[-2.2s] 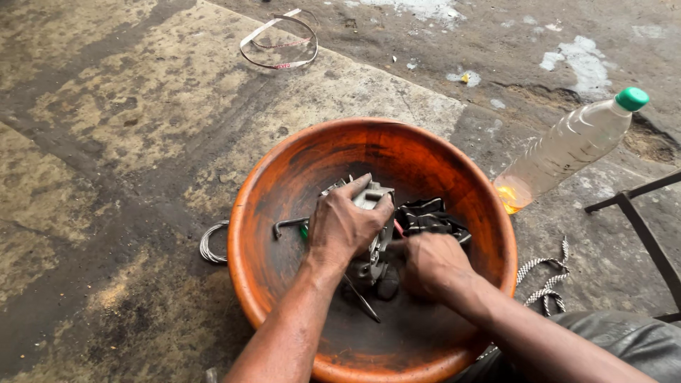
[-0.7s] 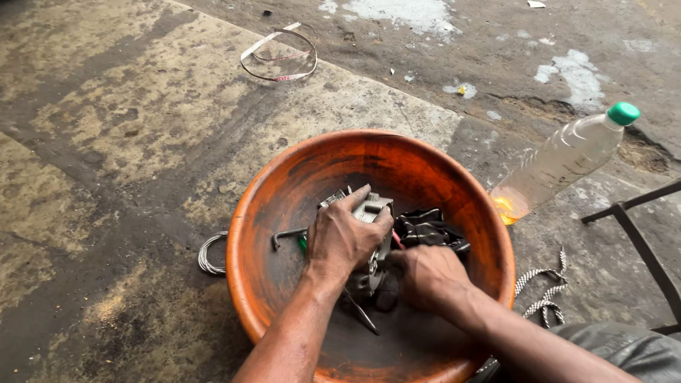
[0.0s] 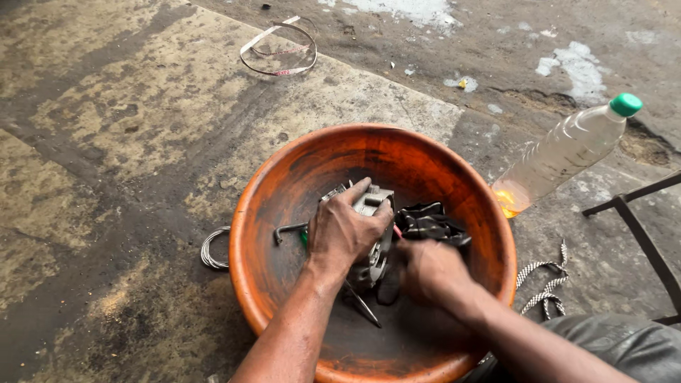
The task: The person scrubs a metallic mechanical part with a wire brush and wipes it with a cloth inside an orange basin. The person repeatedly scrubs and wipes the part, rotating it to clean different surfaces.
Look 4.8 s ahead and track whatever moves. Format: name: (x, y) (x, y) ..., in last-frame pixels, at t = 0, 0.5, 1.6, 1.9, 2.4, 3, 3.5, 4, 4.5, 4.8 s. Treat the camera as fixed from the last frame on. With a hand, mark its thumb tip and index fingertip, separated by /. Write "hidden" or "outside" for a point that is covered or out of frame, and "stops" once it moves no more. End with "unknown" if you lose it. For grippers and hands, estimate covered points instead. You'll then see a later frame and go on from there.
left hand: (389, 203)/(364, 175) (371, 202)/(352, 178) (374, 206)/(355, 175) (377, 207)/(361, 175) (383, 215)/(371, 178) (378, 219)/(371, 182) (369, 218)/(367, 182) (370, 215)/(363, 179) stops
right hand: (401, 269)/(395, 255) (399, 267)/(395, 265) (402, 262)/(405, 258) (380, 271)/(380, 269) (376, 272)/(377, 273) (374, 273)/(374, 268) (371, 275)/(370, 268) (369, 271)/(374, 267) (374, 278)/(365, 270) (375, 278)/(366, 275)

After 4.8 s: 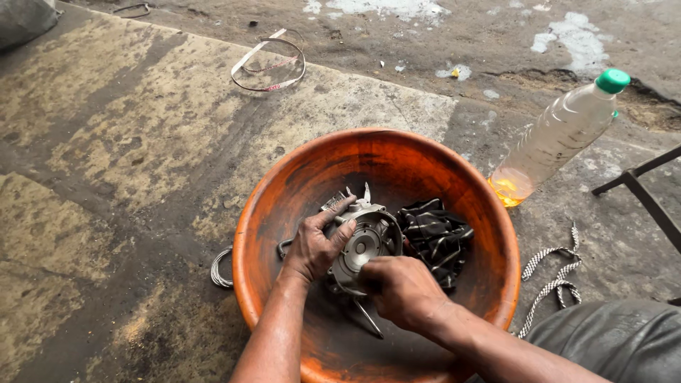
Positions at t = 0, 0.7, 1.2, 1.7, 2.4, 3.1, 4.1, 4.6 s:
black cloth with white stripes: (434, 237) (434, 237) (406, 243) (409, 242) (406, 243) (408, 248) (418, 245) (413, 249)
flat metal scraper strip: hidden hidden (343, 299) (349, 278) hidden hidden hidden hidden
left hand: (355, 225)/(350, 197) (342, 215)/(343, 198) stops
right hand: (373, 288)/(364, 285) (429, 274)/(432, 272) (358, 309)/(340, 278) (352, 286)/(351, 258) (377, 282)/(370, 279) (377, 293)/(370, 286) (360, 284)/(356, 280) (377, 294)/(370, 289)

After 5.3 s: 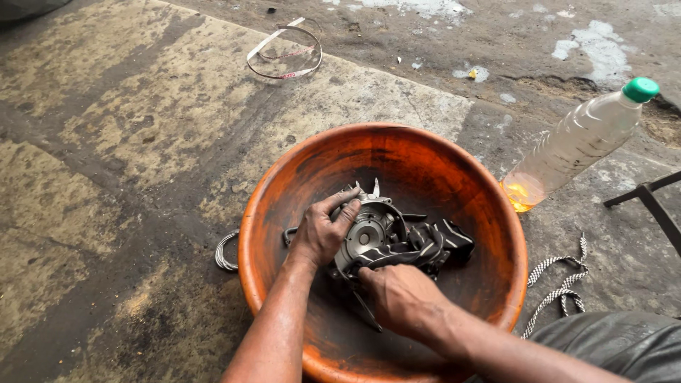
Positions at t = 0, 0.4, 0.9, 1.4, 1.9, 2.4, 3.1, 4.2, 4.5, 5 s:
black cloth with white stripes: (419, 247) (429, 243) (417, 247) (419, 247) (426, 242) (426, 247) (422, 242) (436, 241) stops
right hand: (374, 282)/(373, 284) (391, 283)/(392, 284) (374, 289)/(374, 286) (370, 289)/(370, 282) (374, 277)/(377, 283) (382, 245)/(381, 231) (389, 285)/(374, 286) (363, 277)/(361, 270) (378, 283)/(373, 277) (365, 272)/(364, 257)

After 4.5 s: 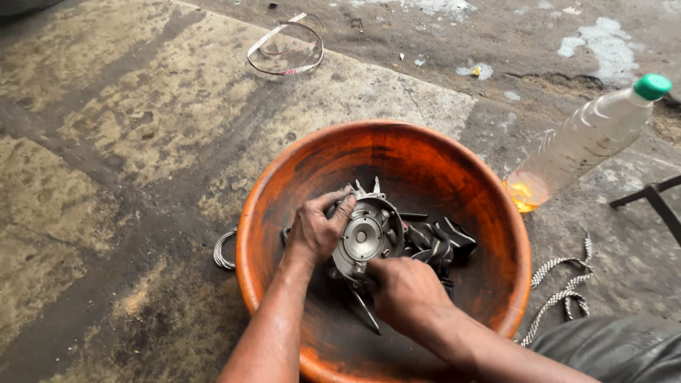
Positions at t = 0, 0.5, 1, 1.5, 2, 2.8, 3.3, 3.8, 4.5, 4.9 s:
small dark scrubbing pad: (368, 280) (373, 265) (367, 264) (375, 264) (378, 267) hidden hidden (373, 266) hidden hidden
right hand: (376, 285)/(371, 279) (363, 273)/(362, 257) (361, 271)/(362, 265) (365, 270)/(365, 256) (369, 270)/(367, 255) (373, 277)/(370, 272) (367, 280)/(367, 273) (365, 270)/(364, 261) (369, 273)/(368, 267) (373, 272)/(369, 272)

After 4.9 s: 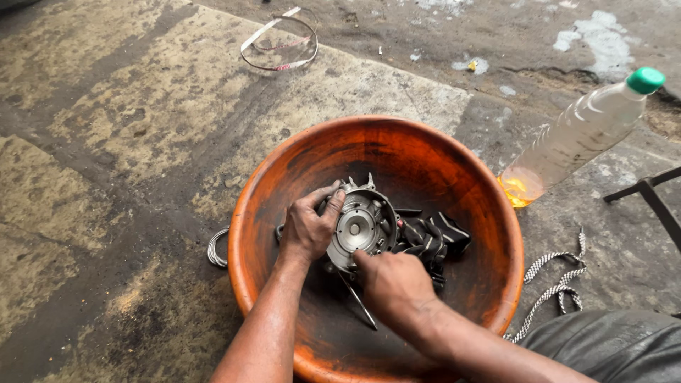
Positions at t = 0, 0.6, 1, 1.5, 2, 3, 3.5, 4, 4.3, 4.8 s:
round silver metal housing: (355, 230) (355, 231) (354, 231) (355, 232) (354, 233) (355, 233) (367, 183) (344, 184) (349, 175) (351, 180)
black cloth with white stripes: (432, 238) (432, 238) (432, 238) (432, 238) (432, 238) (420, 260) (440, 260) (439, 227) (379, 282) (385, 263)
flat metal scraper strip: hidden hidden hidden hidden hidden hidden (463, 242) (498, 181) (398, 247) (376, 232)
left hand: (342, 192)/(336, 184) (340, 193)/(335, 185) (341, 193)/(337, 184) (339, 195)/(334, 186) (339, 195)/(334, 186) (342, 195)/(337, 186) (374, 223)/(377, 160) (334, 180)/(312, 140) (344, 180)/(320, 140) (362, 188)/(335, 138)
right hand: (367, 272)/(364, 271) (383, 276)/(377, 266) (366, 273)/(361, 269) (375, 273)/(371, 264) (360, 277)/(360, 273) (399, 281)/(417, 240) (458, 260)/(460, 242) (451, 217)/(451, 202) (381, 266)/(364, 217) (374, 251)/(364, 230)

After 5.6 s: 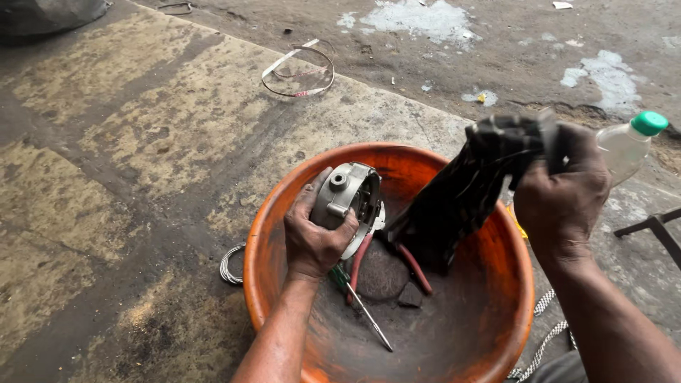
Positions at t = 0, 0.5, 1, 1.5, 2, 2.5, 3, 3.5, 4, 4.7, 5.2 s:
round silver metal housing: (348, 207) (355, 224) (357, 232) (356, 231) (355, 231) (350, 241) stops
black cloth with white stripes: (473, 181) (435, 202) (432, 206) stops
flat metal scraper strip: (549, 138) (413, 253) (413, 260) (413, 267) stops
small dark scrubbing pad: hidden hidden hidden hidden hidden hidden (397, 239) (392, 239) (382, 249) (387, 244) (396, 238)
left hand: (351, 212)/(331, 171) (363, 221)/(346, 186) (362, 223)/(348, 191) (360, 222)/(347, 191) (361, 219)/(349, 191) (371, 205)/(356, 199) (370, 205)/(357, 201) (371, 204)/(359, 202) (369, 206)/(359, 203) stops
right hand: (534, 147)/(542, 138) (425, 240)/(422, 218) (412, 256)/(405, 247) (435, 234)/(428, 230) (447, 242)/(437, 224) (435, 255)/(426, 248) (390, 246)/(387, 234) (384, 243)/(384, 231) (374, 252)/(375, 243) (376, 244)/(379, 239) (381, 248)/(384, 242)

